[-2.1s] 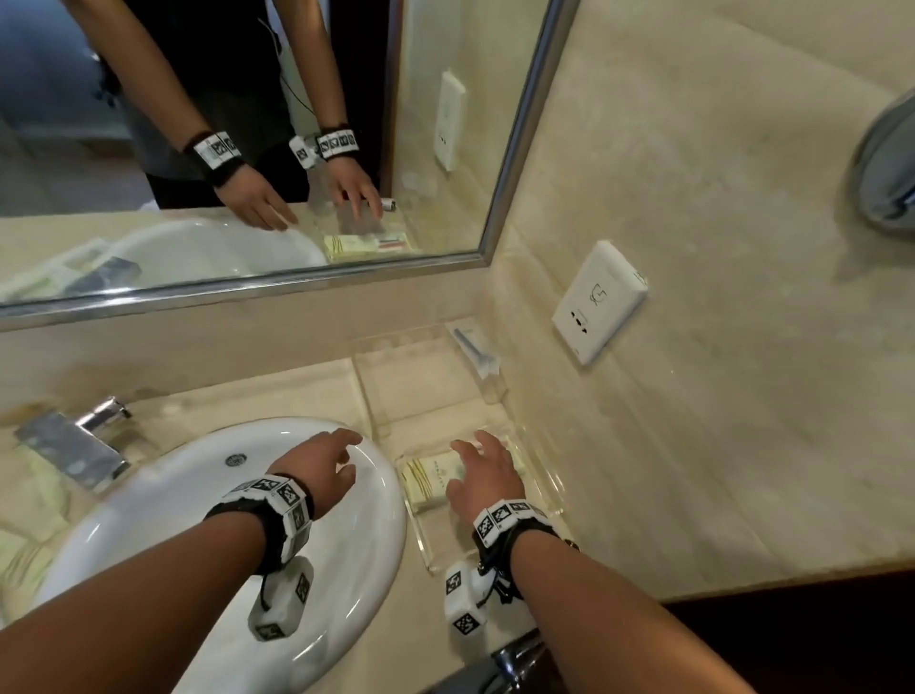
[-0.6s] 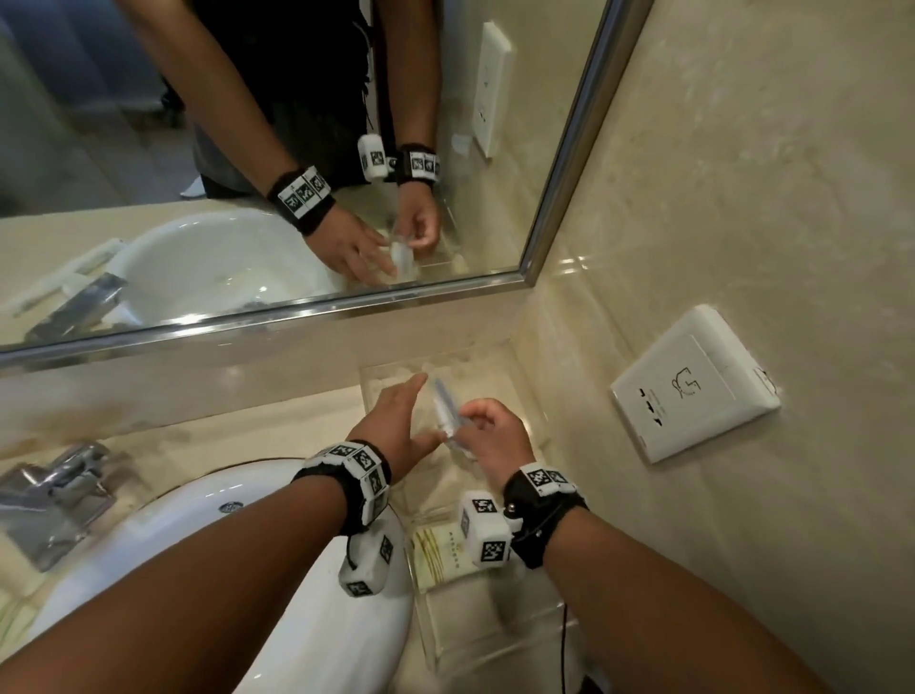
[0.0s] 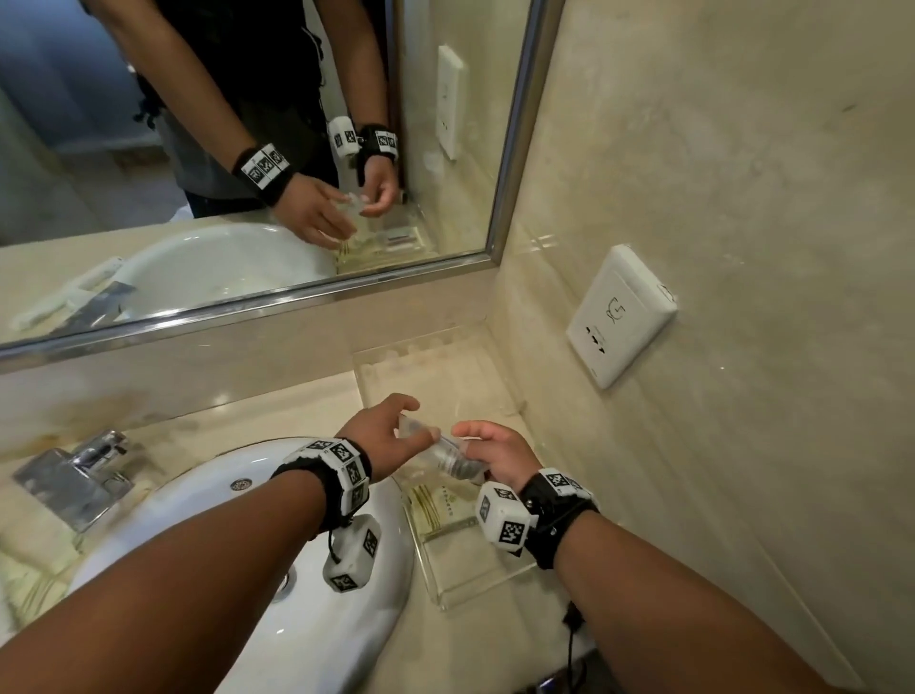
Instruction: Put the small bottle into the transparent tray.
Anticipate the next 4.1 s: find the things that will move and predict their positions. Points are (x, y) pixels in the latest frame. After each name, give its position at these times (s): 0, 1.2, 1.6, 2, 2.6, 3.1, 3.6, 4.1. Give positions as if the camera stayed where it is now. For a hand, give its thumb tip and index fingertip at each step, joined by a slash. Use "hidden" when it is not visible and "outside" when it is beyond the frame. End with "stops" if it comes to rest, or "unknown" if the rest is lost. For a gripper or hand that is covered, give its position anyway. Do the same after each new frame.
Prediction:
razor in clear wrapper: (443, 451) (515, 495) (533, 475) (533, 470) (544, 471) (546, 464) (541, 468) (544, 474)
left hand: (433, 429)/(417, 413) (504, 463)/(501, 483) (513, 476)/(512, 447) (516, 479)/(519, 449) (514, 502)/(524, 469) (507, 507)/(532, 472) (507, 507)/(525, 472) (506, 490)/(520, 468)
right hand: (463, 453)/(453, 436) (517, 516)/(525, 502) (545, 499)/(544, 483) (552, 508)/(541, 481) (534, 533)/(532, 504) (528, 526)/(539, 479) (526, 534)/(537, 477) (531, 539)/(534, 484)

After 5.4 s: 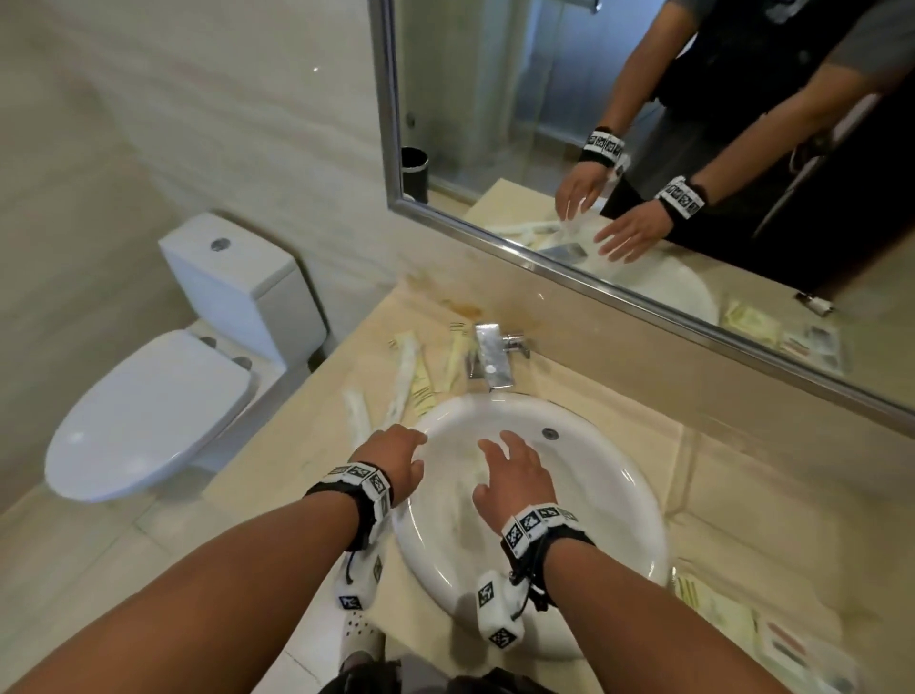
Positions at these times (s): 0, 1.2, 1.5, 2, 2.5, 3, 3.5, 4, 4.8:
bunch of long yellow packets: (433, 372) (433, 372) (433, 372) (424, 367) (417, 367) (418, 364) (440, 402) (499, 438) (674, 652)
toothbrush in white wrapper: (402, 381) (402, 381) (402, 381) (391, 376) (387, 376) (387, 374) stops
left hand: (422, 458)/(424, 432) (396, 394)/(411, 383) (390, 392)/(400, 385) (391, 389)/(386, 386) (394, 383)/(387, 386) (397, 386)/(395, 377) (403, 395)/(436, 347) (478, 444)/(478, 412) (678, 672)/(675, 625)
right hand: (482, 483)/(483, 437) (420, 389)/(436, 363) (417, 386)/(439, 356) (414, 378)/(447, 347) (413, 379)/(433, 370) (420, 373)/(428, 366) (428, 405)/(440, 389) (501, 453)/(518, 423) outside/(722, 662)

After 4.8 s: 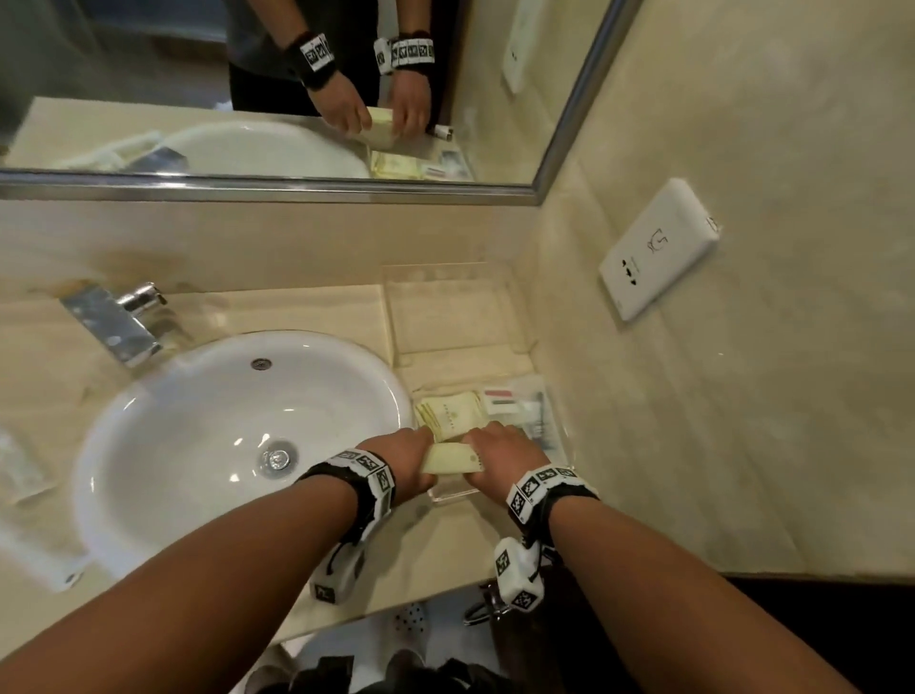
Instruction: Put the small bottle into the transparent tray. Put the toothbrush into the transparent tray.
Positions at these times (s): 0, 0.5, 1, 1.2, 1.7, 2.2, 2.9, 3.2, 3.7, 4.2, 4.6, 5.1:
bunch of long yellow packets: (450, 458) (476, 460) (479, 463) (480, 464) (484, 463) (480, 462) (480, 461) (480, 460) (494, 455) (496, 456) (497, 457) (515, 458)
left hand: (436, 474)/(425, 443) (462, 478)/(449, 452) (457, 474)/(445, 458) (462, 478)/(444, 459) (473, 477)/(449, 462) (434, 482)/(439, 471) (444, 468)/(442, 446) (436, 462)/(439, 447) (457, 476)/(462, 471) (450, 487)/(458, 476) (454, 493)/(459, 477) (456, 480)/(467, 450)
right hand: (467, 472)/(465, 442) (494, 474)/(492, 451) (498, 470)/(486, 451) (502, 470)/(488, 448) (500, 475)/(496, 462) (514, 479)/(497, 464) (515, 463)/(493, 432) (505, 467)/(491, 433) (507, 475)/(501, 468) (493, 487)/(492, 474) (487, 498)/(485, 470) (509, 461)/(515, 416)

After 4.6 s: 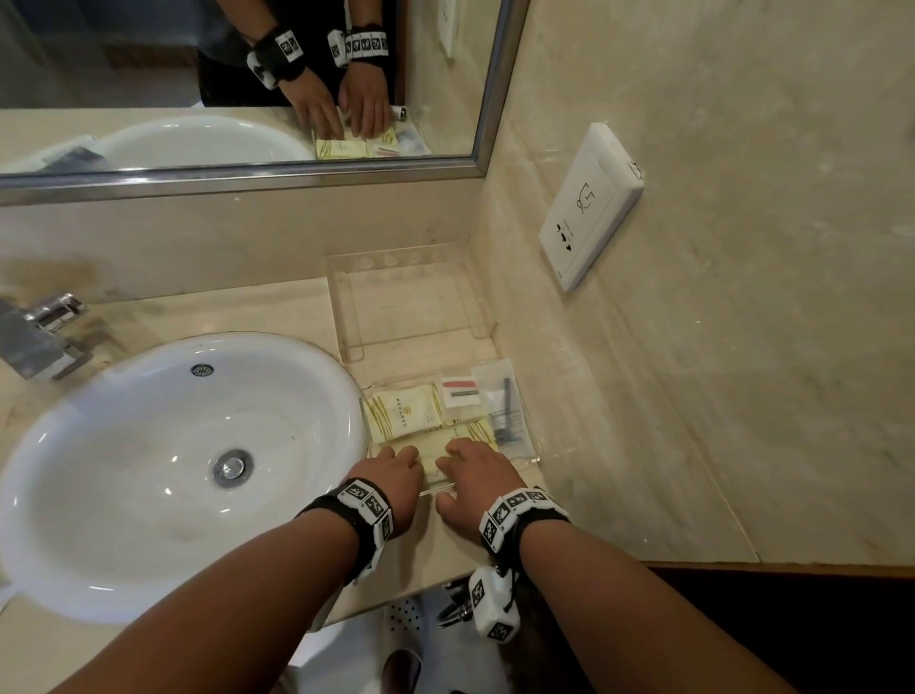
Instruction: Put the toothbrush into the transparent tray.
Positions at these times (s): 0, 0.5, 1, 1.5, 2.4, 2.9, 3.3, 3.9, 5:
small white bottle with black cap: hidden hidden hidden hidden (510, 518) (481, 478) (409, 443) (413, 440) hidden
left hand: (404, 492)/(413, 474) (406, 478)/(420, 446) (414, 474)/(420, 442) (421, 475)/(430, 436) (428, 471)/(436, 449) (409, 456)/(418, 437) (373, 456)/(388, 419) (395, 478)/(408, 418) (291, 460)/(286, 417)
right hand: (440, 495)/(441, 464) (464, 454)/(470, 405) (472, 450)/(477, 405) (512, 492)/(497, 462) (523, 523)/(514, 504) (481, 489)/(480, 467) (438, 453)/(422, 431) (436, 454)/(423, 441) (365, 453)/(350, 404)

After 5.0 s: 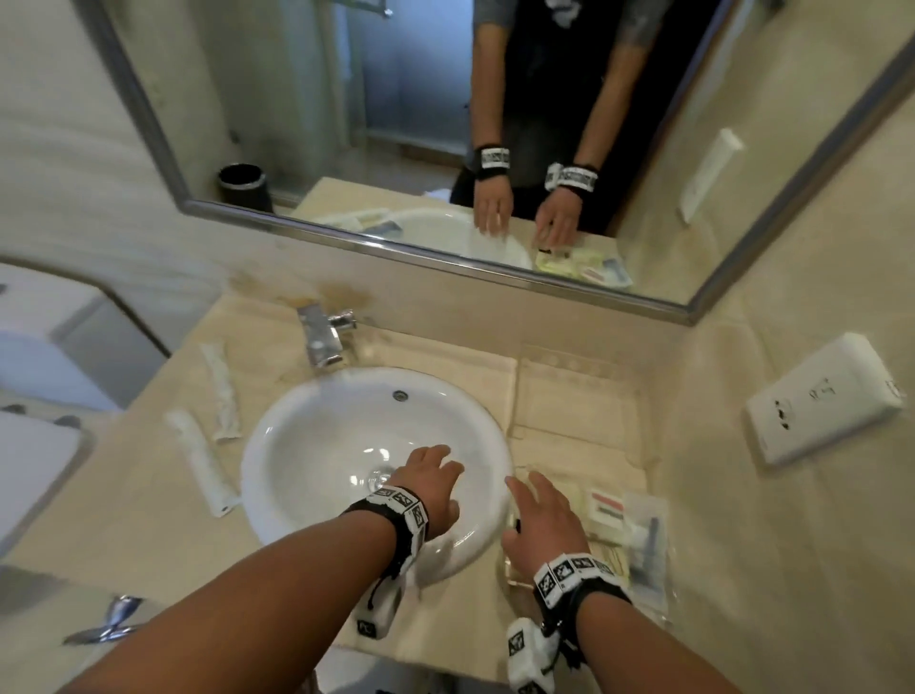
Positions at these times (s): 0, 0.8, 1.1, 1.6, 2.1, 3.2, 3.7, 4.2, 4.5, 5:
toothbrush in white wrapper: (222, 391) (222, 391) (222, 391) (215, 385) (207, 393) (441, 465) (574, 523) (623, 565) (626, 585) (574, 584)
toothbrush in white wrapper: (202, 461) (202, 461) (202, 461) (198, 474) (202, 471) (388, 461) (519, 512) (561, 534) (562, 552) (549, 550)
left hand: (453, 500)/(458, 462) (134, 501)/(146, 464) (143, 480)/(170, 444) (175, 467)/(194, 453) (146, 455)/(175, 445) (371, 475)/(357, 471) (504, 523)/(495, 515) (553, 562)/(537, 548) (553, 569)/(537, 556) (520, 552)/(519, 550)
right hand: (512, 524)/(511, 474) (237, 483)/(229, 446) (220, 451)/(217, 419) (209, 421)/(229, 400) (219, 427)/(232, 418) (419, 480)/(413, 500) (521, 532)/(523, 538) (572, 569)/(571, 582) (594, 583)/(592, 592) (602, 601)/(601, 575)

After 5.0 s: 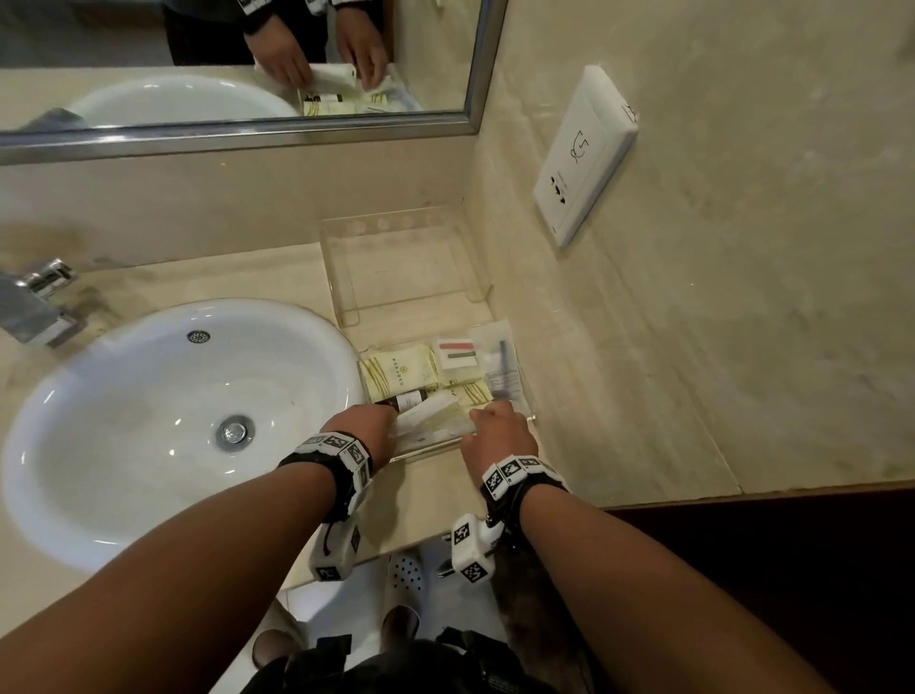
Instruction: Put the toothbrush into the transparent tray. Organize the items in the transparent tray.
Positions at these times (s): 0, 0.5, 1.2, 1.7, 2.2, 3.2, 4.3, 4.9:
toothbrush in white wrapper: (417, 415) (421, 400) (429, 398) (445, 401) (453, 406) (447, 402) stops
left hand: (386, 432)/(387, 430) (411, 415)/(389, 424) (391, 409)/(375, 424) (399, 420)/(399, 405) (389, 416)/(399, 418) (437, 407)/(421, 379) (446, 407)/(435, 373) (446, 405)/(437, 368)
right hand: (475, 434)/(472, 413) (439, 378)/(450, 364) (482, 375)/(486, 364) (491, 376)/(493, 365) (493, 404)/(500, 376) (452, 372)/(462, 338) (447, 376)/(452, 346) (448, 379)/(451, 350)

